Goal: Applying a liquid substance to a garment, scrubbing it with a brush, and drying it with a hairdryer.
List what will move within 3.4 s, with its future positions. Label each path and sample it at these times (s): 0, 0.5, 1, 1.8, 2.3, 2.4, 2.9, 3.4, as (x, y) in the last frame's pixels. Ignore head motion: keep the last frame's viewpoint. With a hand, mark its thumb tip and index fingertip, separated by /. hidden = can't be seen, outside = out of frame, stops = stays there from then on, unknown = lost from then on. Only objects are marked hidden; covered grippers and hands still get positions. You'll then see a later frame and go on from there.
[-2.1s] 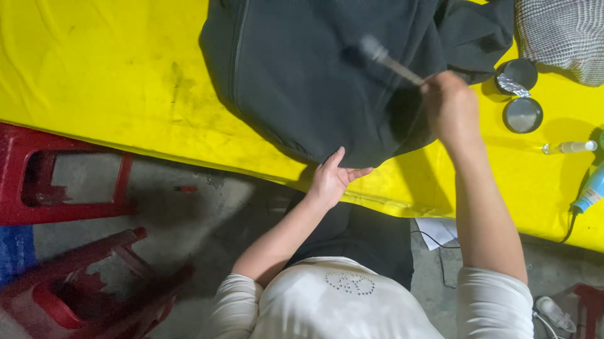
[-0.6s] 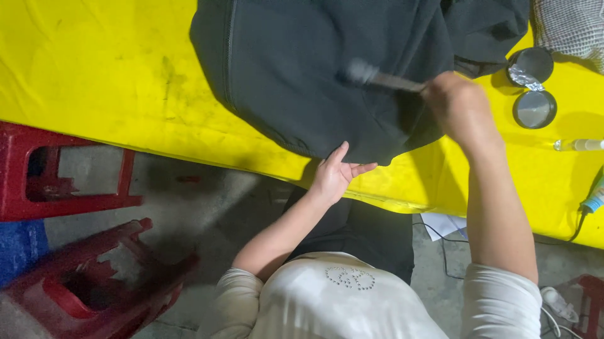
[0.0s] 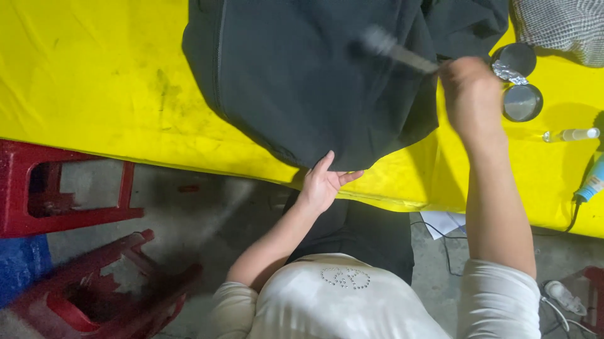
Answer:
stick brush with gray padded tip: (406, 57) (387, 113) (391, 65) (393, 98) (384, 127) (400, 119) (503, 147) (507, 128)
dark gray garment: (316, 73) (318, 77) (316, 81) (315, 79) (320, 76) (318, 74) (324, 72) (336, 63)
left hand: (332, 149)/(351, 153) (328, 150)/(354, 160) (330, 149)/(344, 150) (327, 149)/(348, 153) (326, 154)/(349, 151) (328, 154)/(350, 153) (334, 148)/(349, 145) (344, 140)/(361, 140)
right hand: (446, 75)/(441, 70) (417, 120)/(418, 123) (419, 87)/(418, 88) (425, 112)/(423, 106) (416, 139)/(416, 135) (427, 133)/(425, 132) (513, 183)/(514, 176) (510, 161)/(508, 156)

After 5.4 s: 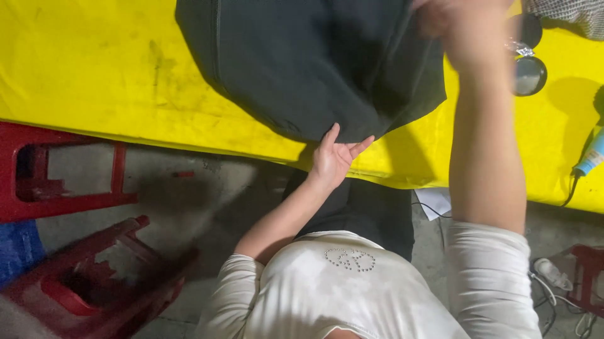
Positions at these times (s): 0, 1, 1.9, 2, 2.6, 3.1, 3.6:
small clear spray bottle with white top: hidden (485, 3) (380, 46) (409, 16) (372, 62) (408, 19) outside
dark gray garment: (311, 55) (312, 56) (310, 49) (309, 52) (310, 45) (313, 40) (326, 32)
right hand: (405, 12)/(400, 1) (457, 0)/(467, 15) (392, 47)/(386, 36) (402, 35)/(399, 22) (375, 68)/(363, 56) (413, 34)/(417, 9) (588, 100)/(599, 94)

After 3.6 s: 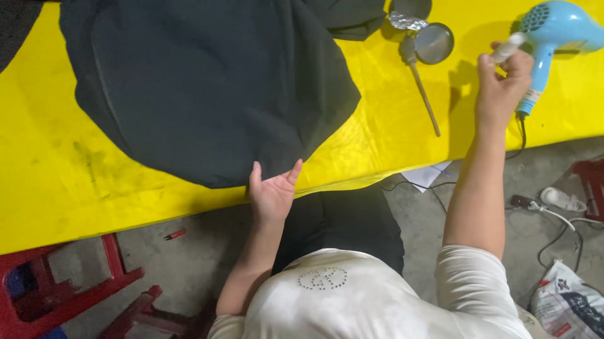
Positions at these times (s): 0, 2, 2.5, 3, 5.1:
small clear spray bottle with white top: (505, 50) (487, 56) stops
light blue hairdryer: (552, 38) (358, 63) (273, 56) (276, 30) hidden
dark gray garment: (215, 85) (205, 110) (202, 108) (202, 109) (203, 97)
left hand: (258, 160)/(289, 154) (267, 166)/(281, 169) (267, 163)/(283, 170) (260, 165)/(277, 162) (257, 162)/(278, 163)
right hand: (484, 54)/(491, 45) (351, 116)/(357, 107) (280, 102)/(305, 88) (275, 89)/(292, 57) unknown

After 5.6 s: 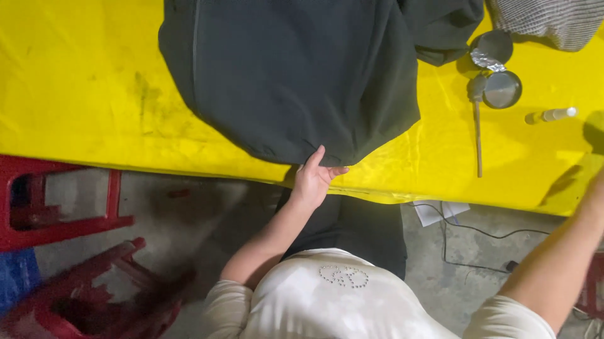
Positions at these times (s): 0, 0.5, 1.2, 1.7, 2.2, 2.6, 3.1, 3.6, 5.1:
stick brush with gray padded tip: (478, 125) (478, 125) (547, 81) (526, 71) (535, 75) (410, 127) (380, 54) (351, 103) (333, 48)
dark gray garment: (293, 71) (298, 71) (303, 68) (299, 73) (292, 82) (291, 90) (289, 90) stops
left hand: (319, 141)/(331, 151) (326, 148)/(332, 146) (328, 151)/(337, 155) (328, 148)/(330, 138) (318, 154)/(327, 171) (317, 159)/(337, 173) (315, 162)/(330, 158) (317, 160)/(336, 169) (319, 156)/(330, 154)

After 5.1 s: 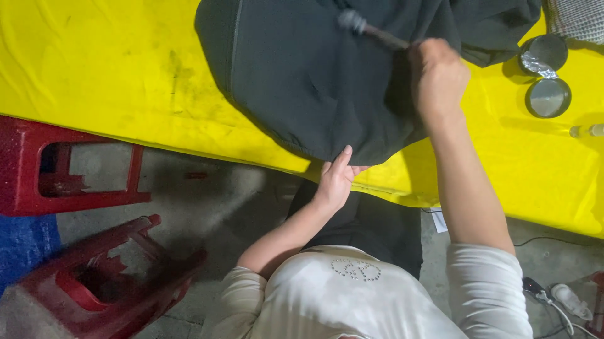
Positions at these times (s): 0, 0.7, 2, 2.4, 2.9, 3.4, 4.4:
stick brush with gray padded tip: (379, 34) (422, 44) (376, 144) (380, 125) (404, 125) (376, 144) (515, 118)
dark gray garment: (326, 71) (327, 71) (331, 92) (332, 91) (332, 92) (331, 89) (337, 74)
left hand: (349, 147)/(360, 146) (347, 144)/(362, 142) (334, 130)/(352, 127) (339, 135)/(358, 128) (333, 133)/(356, 125) (336, 136)/(354, 127) (342, 134)/(362, 120)
right hand: (417, 51)/(414, 55) (448, 77)/(446, 78) (399, 180)/(395, 164) (402, 158)/(393, 142) (414, 163)/(409, 146) (395, 181)/(387, 164) (512, 166)/(513, 152)

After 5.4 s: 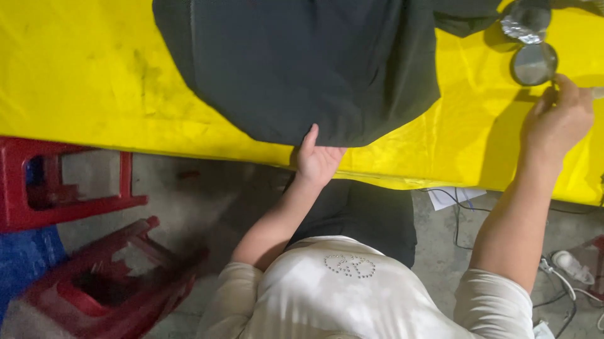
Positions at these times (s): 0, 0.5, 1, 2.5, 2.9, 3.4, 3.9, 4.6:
stick brush with gray padded tip: (541, 52) (477, 104) (478, 115) stops
small clear spray bottle with white top: (596, 92) (596, 92) (598, 95) (342, 91) (382, 99) (549, 73) (595, 79) (581, 81)
dark gray garment: (300, 58) (304, 59) (302, 57) (287, 71) (288, 71) (300, 61) (302, 50) (302, 49)
left hand: (316, 123)/(337, 110) (317, 124)/(337, 109) (318, 125)/(338, 112) (308, 128)/(334, 116) (307, 127)/(331, 114) (316, 131)/(339, 117) (323, 128)/(341, 122) (320, 129)/(337, 111)
right hand: (558, 93)/(559, 76) (489, 141)/(496, 129) (588, 91)/outside (342, 112)/(331, 91) (367, 118)/(372, 89) (529, 81)/(558, 66) (594, 76)/outside outside

